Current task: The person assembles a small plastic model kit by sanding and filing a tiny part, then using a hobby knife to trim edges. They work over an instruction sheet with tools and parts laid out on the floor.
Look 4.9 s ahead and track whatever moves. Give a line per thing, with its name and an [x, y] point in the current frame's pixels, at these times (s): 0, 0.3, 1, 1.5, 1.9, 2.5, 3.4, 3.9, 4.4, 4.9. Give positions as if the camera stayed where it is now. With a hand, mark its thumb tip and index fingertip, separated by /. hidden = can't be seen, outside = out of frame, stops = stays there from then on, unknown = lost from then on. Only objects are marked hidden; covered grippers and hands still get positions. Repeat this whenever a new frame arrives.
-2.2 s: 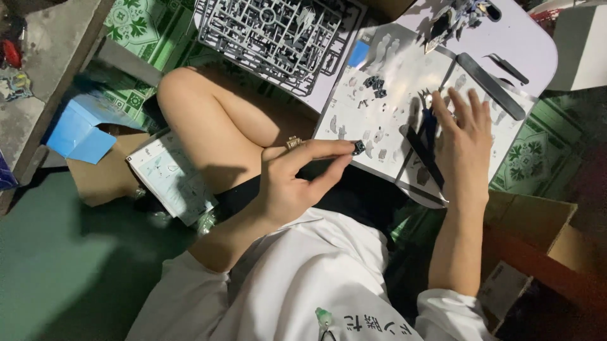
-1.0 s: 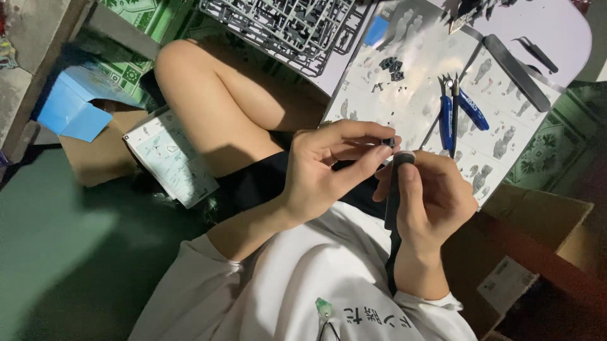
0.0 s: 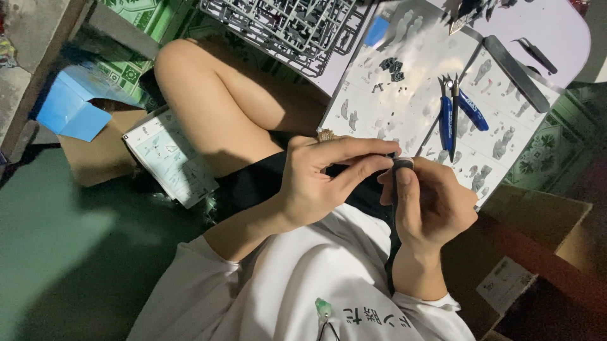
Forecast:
small dark plastic model part: [392, 155] [392, 153] [399, 169] [400, 169] [401, 172] [405, 174] [413, 181] stops
dark gray sanding stick: [396, 189] [396, 188] [408, 203] [408, 199] [410, 209] [409, 205] [418, 208] [416, 207] [417, 212] [426, 207]
left hand: [385, 157]/[393, 143] [385, 156]/[392, 145] [396, 176]/[402, 160] [396, 173]/[402, 160] [395, 184]/[400, 163] [396, 181]/[403, 165] [401, 189]/[409, 172] stops
right hand: [405, 164]/[398, 163] [406, 161]/[398, 161] [419, 175]/[407, 173] [419, 167]/[411, 169] [422, 187]/[422, 182] [419, 182]/[422, 178] [430, 185]/[430, 183] [423, 185]/[426, 182] [422, 193]/[422, 189] [437, 188]/[435, 186]

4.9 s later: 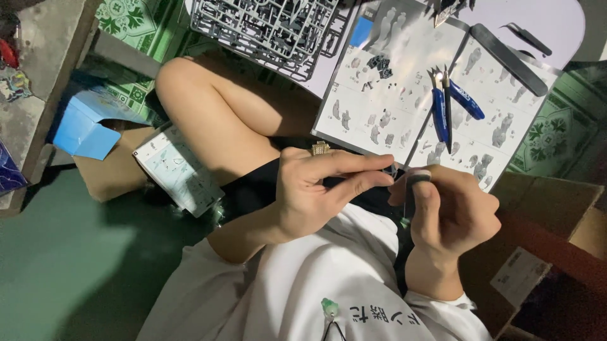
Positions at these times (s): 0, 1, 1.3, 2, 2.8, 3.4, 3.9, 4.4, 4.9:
small dark plastic model part: [391, 171] [391, 186] [396, 190] [398, 206] [403, 212] [403, 206] stops
dark gray sanding stick: [411, 197] [420, 194] [425, 199] [420, 213] [422, 216] [431, 200] [433, 206] [437, 210] [468, 207]
left hand: [386, 181]/[388, 161] [391, 195]/[390, 176] [389, 202]/[391, 181] [387, 210]/[391, 191] [390, 224]/[389, 198] [386, 215]/[404, 194] [390, 212]/[399, 195] [390, 213]/[399, 196] [387, 205]/[399, 190]
right hand: [424, 179]/[423, 177] [426, 188]/[426, 166] [411, 200]/[434, 164] [406, 213]/[427, 192] [416, 224]/[430, 204] [427, 209]/[439, 173] [430, 217]/[428, 177] [425, 202]/[439, 182] [412, 190]/[428, 180]

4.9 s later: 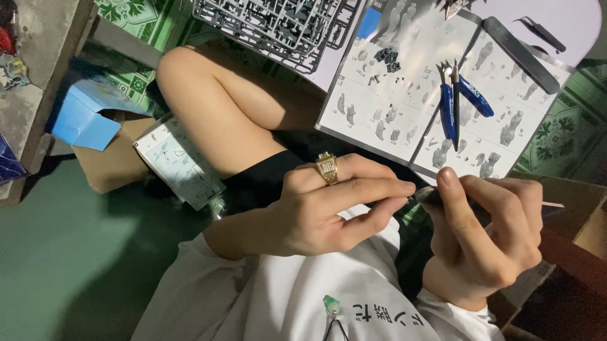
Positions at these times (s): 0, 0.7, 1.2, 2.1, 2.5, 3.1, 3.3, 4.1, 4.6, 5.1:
small dark plastic model part: [411, 200] [411, 192] [411, 193] [405, 178] [406, 185] [393, 105] [390, 100] [380, 82] stops
small dark plastic model part: hidden hidden hidden hidden hidden hidden hidden hidden [430, 107] [439, 162]
dark gray sanding stick: [479, 205] [455, 191] [440, 194] [433, 178] [461, 181] [472, 127] [456, 115] [457, 103] [486, 131] [474, 178]
left hand: [394, 201]/[407, 186] [393, 193]/[403, 178] [395, 196]/[406, 182] [392, 177]/[400, 165] [391, 187]/[395, 173] [385, 107]/[389, 104] [390, 100]/[392, 98] [374, 65]/[399, 57] [417, 119]/[439, 99] [427, 175]/[441, 149]
right hand: [421, 186]/[437, 176] [446, 185]/[468, 162] [427, 187]/[443, 177] [420, 171]/[434, 158] [447, 184]/[464, 161] [451, 127]/[464, 100] [439, 124]/[446, 97] [435, 120]/[443, 92] [439, 143]/[468, 114] [432, 192]/[471, 164]

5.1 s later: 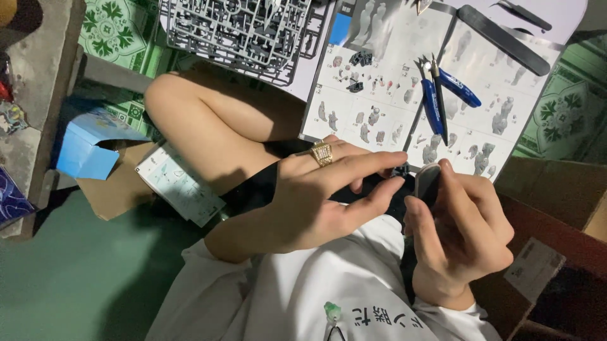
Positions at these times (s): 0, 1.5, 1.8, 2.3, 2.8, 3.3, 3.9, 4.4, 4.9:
small dark plastic model part: [400, 171] [394, 175] [362, 145] [343, 156] [346, 176] [372, 196] [377, 205] stops
dark gray sanding stick: [428, 188] [409, 186] [405, 129] [392, 130] stops
black-handled hobby knife: [440, 101] [440, 101] [440, 101] [438, 81] [447, 107] [471, 240] [462, 245] [458, 240] [463, 239]
left hand: [393, 184]/[398, 159] [387, 180]/[393, 158] [358, 154]/[364, 131] [347, 167]/[347, 141] [343, 184]/[346, 159] [366, 210]/[373, 181] [371, 220]/[376, 190] stops
right hand: [411, 197]/[445, 167] [408, 184]/[422, 174] [396, 129]/[412, 100] [439, 84]/[443, 78] [458, 88]/[458, 63] [453, 236]/[439, 210] [446, 231]/[440, 216] [444, 230]/[431, 213] [448, 227]/[434, 213]

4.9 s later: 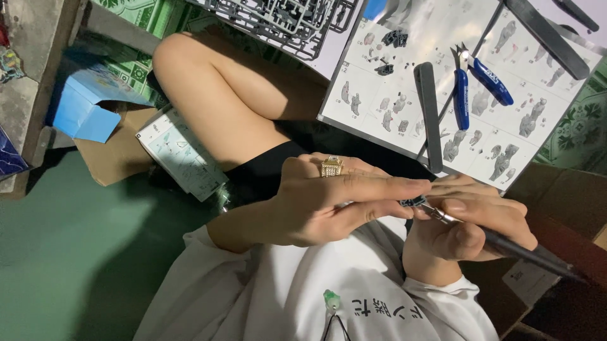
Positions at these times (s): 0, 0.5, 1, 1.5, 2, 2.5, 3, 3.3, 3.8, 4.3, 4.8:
left hand: [399, 210]/[412, 188] [400, 211]/[412, 188] [403, 215]/[414, 191] [404, 215]/[411, 187] [400, 210]/[409, 187] [398, 209]/[410, 187] [405, 209]/[419, 186] [406, 218]/[413, 188] [401, 206]/[422, 184] [403, 219]/[427, 185] [409, 222]/[430, 193]
right hand: [475, 227]/[460, 211] [470, 226]/[452, 211] [478, 237]/[460, 216] [474, 232]/[458, 213] [475, 232]/[458, 212] [471, 230]/[457, 213] [483, 235]/[472, 214] [491, 226]/[481, 203] [484, 243]/[477, 213] [483, 240]/[456, 210] [474, 230]/[453, 210]

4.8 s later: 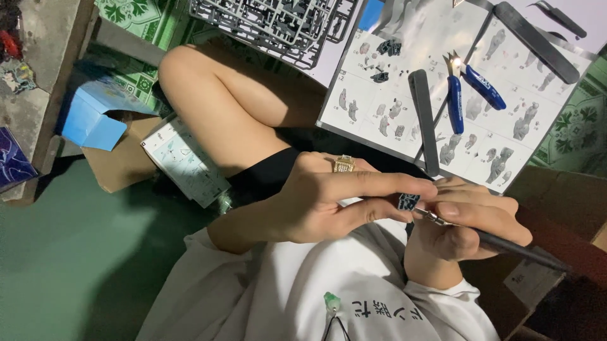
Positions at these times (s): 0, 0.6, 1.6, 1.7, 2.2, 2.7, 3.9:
right hand: [468, 230]/[448, 210] [467, 232]/[445, 211] [460, 227]/[437, 211] [456, 230]/[438, 215] [463, 230]/[444, 213] [456, 228]/[438, 216] [439, 224]/[448, 207]

